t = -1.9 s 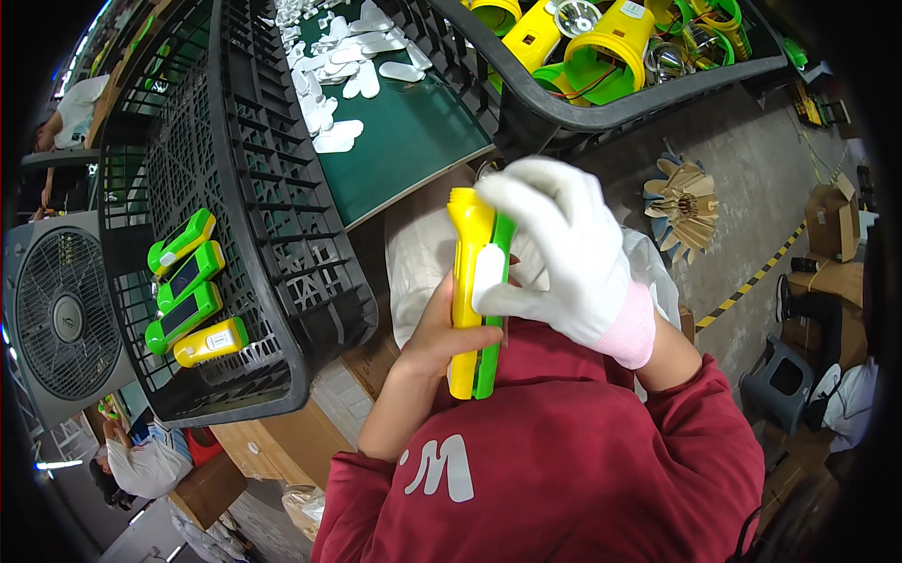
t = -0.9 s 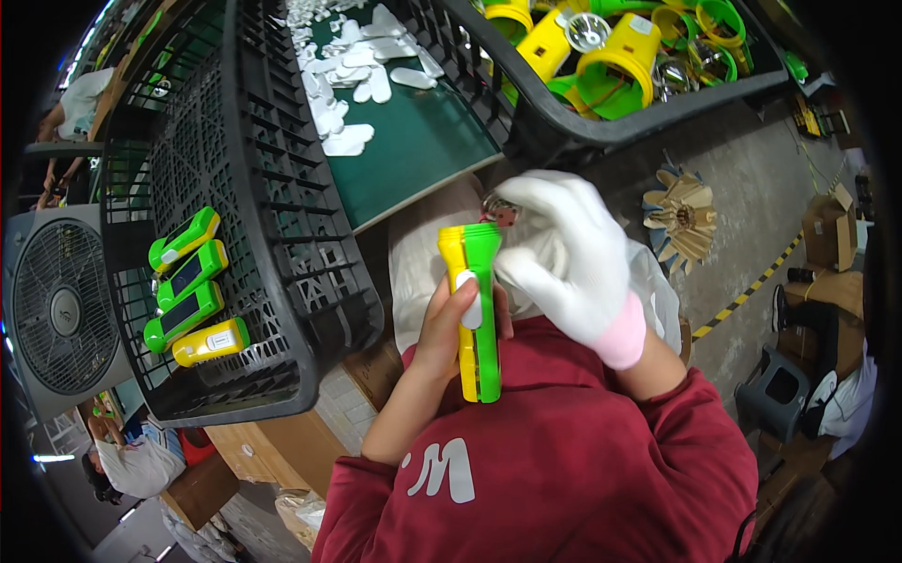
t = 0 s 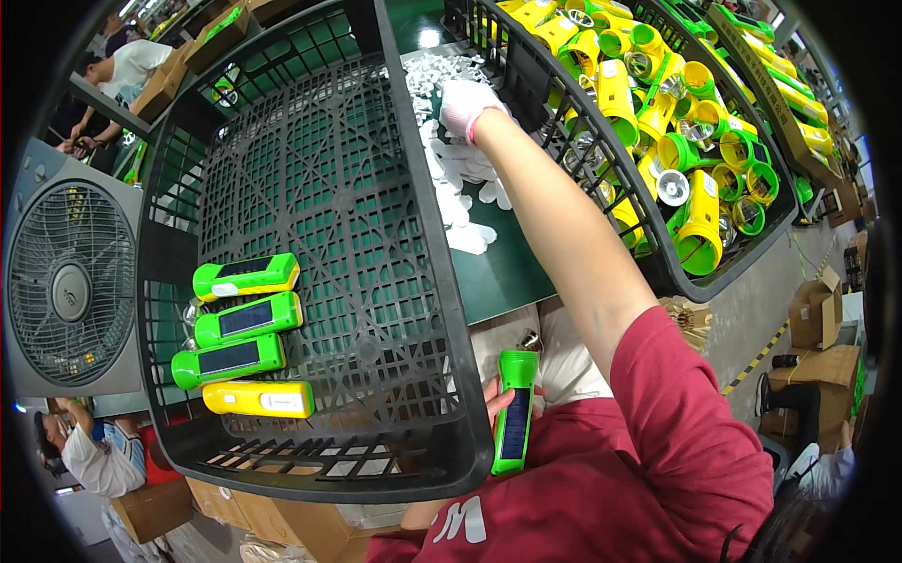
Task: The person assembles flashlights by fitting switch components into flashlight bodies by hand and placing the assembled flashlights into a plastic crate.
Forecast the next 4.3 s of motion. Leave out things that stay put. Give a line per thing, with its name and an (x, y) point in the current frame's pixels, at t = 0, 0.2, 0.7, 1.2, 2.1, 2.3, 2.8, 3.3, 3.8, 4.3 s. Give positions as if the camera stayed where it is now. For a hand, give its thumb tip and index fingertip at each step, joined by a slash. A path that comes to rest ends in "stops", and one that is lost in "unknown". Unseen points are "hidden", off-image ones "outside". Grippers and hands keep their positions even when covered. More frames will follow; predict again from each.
yellow and green flashlight: (513, 411) (519, 409) (522, 412) (588, 408) (618, 405) (615, 405) (604, 404) (606, 409) (604, 422) (605, 428)
white oval switch cover: hidden hidden hidden (575, 400) (580, 388) (579, 389) (576, 391) (575, 393) (572, 440) (578, 451)
small white switch button: hidden hidden hidden (617, 390) (619, 393) (618, 393) (601, 384) (598, 397) (599, 426) hidden
left hand: (513, 390)/(527, 376) (518, 388)/(532, 376) (517, 383)/(531, 373) (534, 363)/(591, 378) (569, 373)/(612, 376) (571, 375)/(611, 378) (577, 379)/(605, 378) (583, 396)/(603, 381) (593, 450)/(592, 392) (598, 461)/(593, 402)
right hand: (447, 111)/(447, 107) (442, 118)/(442, 113) (437, 99)/(439, 97) (624, 393)/(625, 382) (629, 394)/(629, 388) (628, 395)/(623, 387) (605, 381)/(617, 351) (606, 395)/(597, 353) (600, 427)/(596, 373) (608, 437)/(602, 380)

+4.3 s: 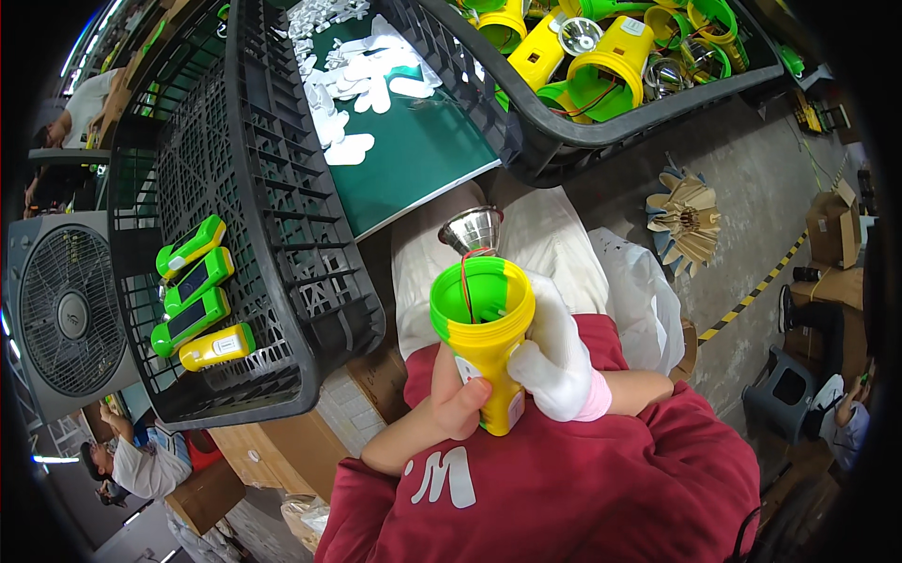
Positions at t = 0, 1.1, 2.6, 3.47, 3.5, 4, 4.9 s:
yellow and green flashlight: (488, 343) (132, 249) (178, 235) stops
yellow and green flashlight: (613, 66) (613, 66) (613, 66) hidden (813, 96) (446, 296) (467, 279)
white oval switch cover: hidden hidden (477, 379) (509, 393) (510, 399) (430, 335) (497, 277)
left hand: (480, 389)/(502, 310) (115, 215)/(126, 220) (480, 377)/(484, 371) (514, 392)/(528, 387) (514, 399)/(528, 396) (421, 317)/(443, 331) (482, 306)/(449, 247)
right hand: (511, 356)/(496, 280) (433, 307)/(432, 268) (501, 415)/(527, 394) unknown

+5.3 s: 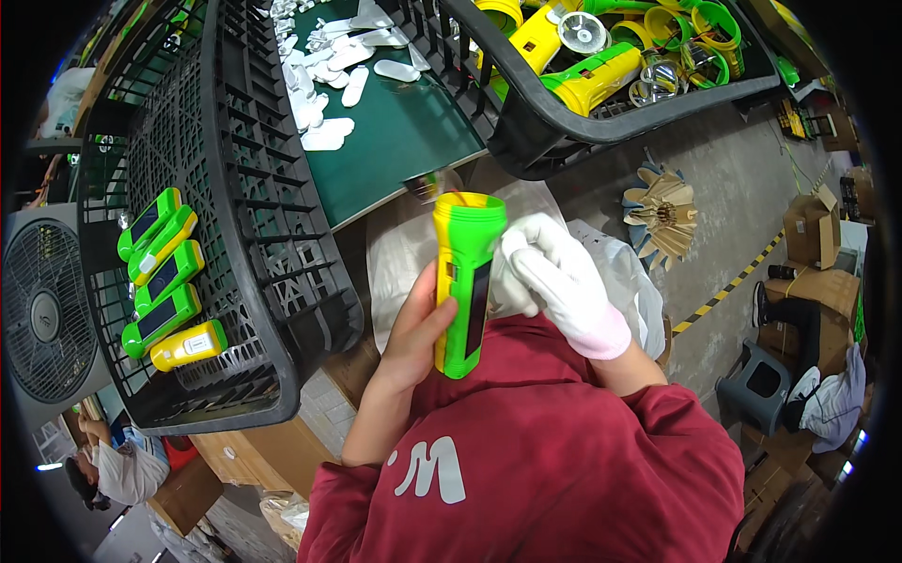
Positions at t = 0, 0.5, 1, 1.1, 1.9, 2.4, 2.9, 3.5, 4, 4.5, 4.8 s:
yellow and green flashlight: (462, 283) (483, 311) (485, 316) (483, 319) (480, 319) (482, 327) (480, 340) (481, 340) (490, 324) (453, 288) (441, 317)
white oval switch cover: (510, 251) (488, 305) (494, 321) (494, 324) (484, 318) (483, 318) (489, 343) (484, 334) (472, 332) (473, 288) (430, 319)
left hand: (448, 294)/(458, 257) (498, 340)/(488, 275) (496, 346)/(491, 280) (495, 350)/(496, 286) (490, 348)/(491, 295) (487, 324)/(488, 291) (488, 332)/(488, 307) (484, 318)/(491, 309) (469, 321)/(524, 331) (439, 306)/(454, 279) (411, 314)/(467, 314)
right hand: (520, 254)/(501, 257) (504, 309)/(506, 306) (507, 324)/(511, 310) (503, 325)/(508, 308) (503, 326)/(502, 303) (492, 292)/(501, 250) (494, 309)/(494, 283) (478, 293)/(484, 294) (493, 310)/(472, 297) (440, 301)/(463, 255) (481, 275)/(473, 259)

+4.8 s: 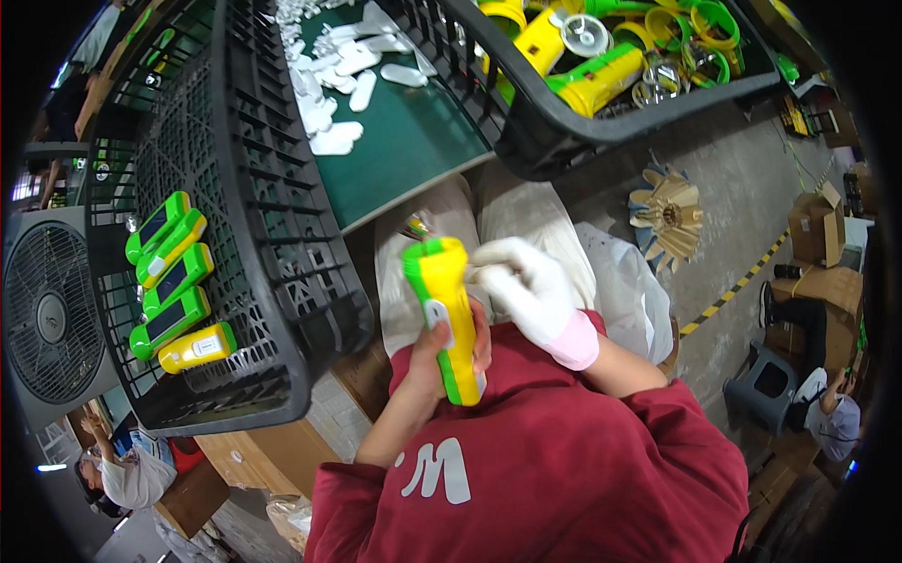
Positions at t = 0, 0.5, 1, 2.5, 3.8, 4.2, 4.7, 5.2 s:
yellow and green flashlight: (450, 320) (446, 314) (445, 303) (487, 297) (482, 307) (477, 309) (473, 312) (481, 362)
white oval switch cover: (438, 322) (439, 301) (434, 288) (468, 291) (465, 346) (461, 348) (460, 356) (457, 422)
small white switch button: hidden hidden hidden (514, 285) (510, 325) (503, 325) hidden hidden
left hand: (420, 318)/(476, 317) (464, 328)/(475, 308) (470, 340)/(467, 310) (508, 354)/(501, 295) (514, 380)/(488, 303) (510, 380)/(480, 304) (513, 381)/(478, 306) (517, 418)/(488, 350)
right hand: (489, 278)/(480, 261) (329, 36)/(328, 23) (311, 26)/(318, 24) (521, 294)/(522, 276) (507, 333)/(476, 272) (500, 332)/(469, 267) (497, 335)/(468, 269) (508, 372)/(461, 304)

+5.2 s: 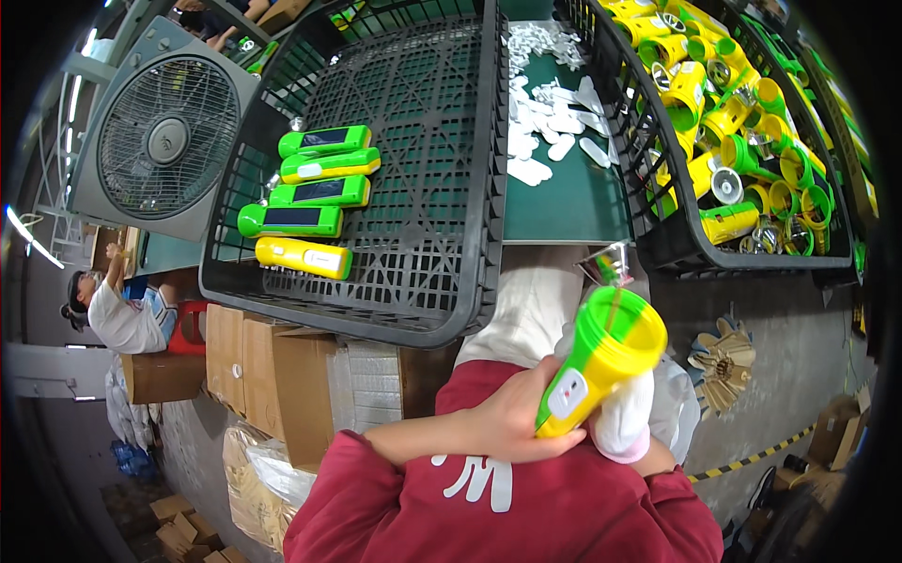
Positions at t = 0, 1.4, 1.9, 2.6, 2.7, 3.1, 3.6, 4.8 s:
yellow and green flashlight: (595, 363) (315, 116) stops
yellow and green flashlight: (685, 96) (685, 96) (685, 96) (685, 96) (685, 96) (685, 93) (830, 190) (583, 309)
white oval switch cover: (567, 394) (301, 109) stops
white oval switch cover: hidden (556, 254) (567, 405) (571, 351) (567, 348) (574, 353) (598, 368) (627, 311)
left hand: (571, 437)/(583, 371) (436, 261)/(429, 234) (566, 400)/(565, 407) (578, 344)/(576, 362) (574, 340)/(572, 359) (576, 342)/(580, 359) (603, 363)/(617, 376) (580, 339)/(583, 302)
right hand: (594, 389)/(584, 327) (552, 290)/(552, 276) (745, 247)/(753, 230) (725, 194)/(723, 180) (730, 168)/(731, 156) (685, 107)/(662, 81) (793, 139)/(773, 122) (619, 329)/(627, 334)

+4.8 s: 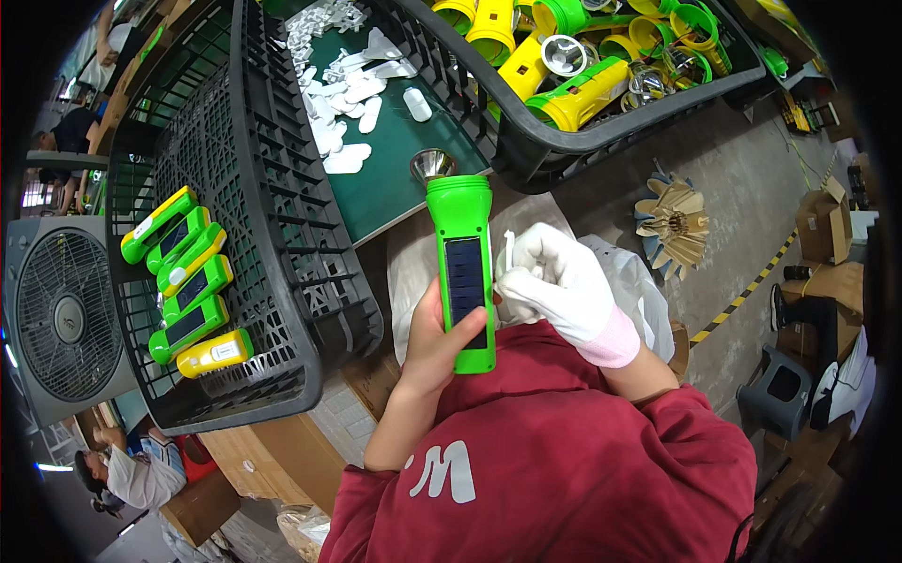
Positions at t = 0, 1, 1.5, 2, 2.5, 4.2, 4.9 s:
yellow and green flashlight: (464, 272) (472, 268) (476, 271) (463, 309) (481, 324) (439, 325) (432, 333)
white oval switch cover: (507, 253) (484, 278) (483, 278) (468, 304) (488, 325) hidden (438, 317)
left hand: (475, 305)/(466, 261) (493, 304)/(461, 256) (488, 304)/(465, 259) (470, 305)/(471, 276) (498, 322)/(499, 288) (434, 294)/(465, 303) (407, 291)/(469, 291)
right hand: (506, 279)/(522, 276) (504, 273)/(497, 260) (493, 277)/(488, 260) (475, 310)/(479, 234) (488, 273)/(490, 282) (362, 54)/(366, 50) (294, 54)/(294, 40)

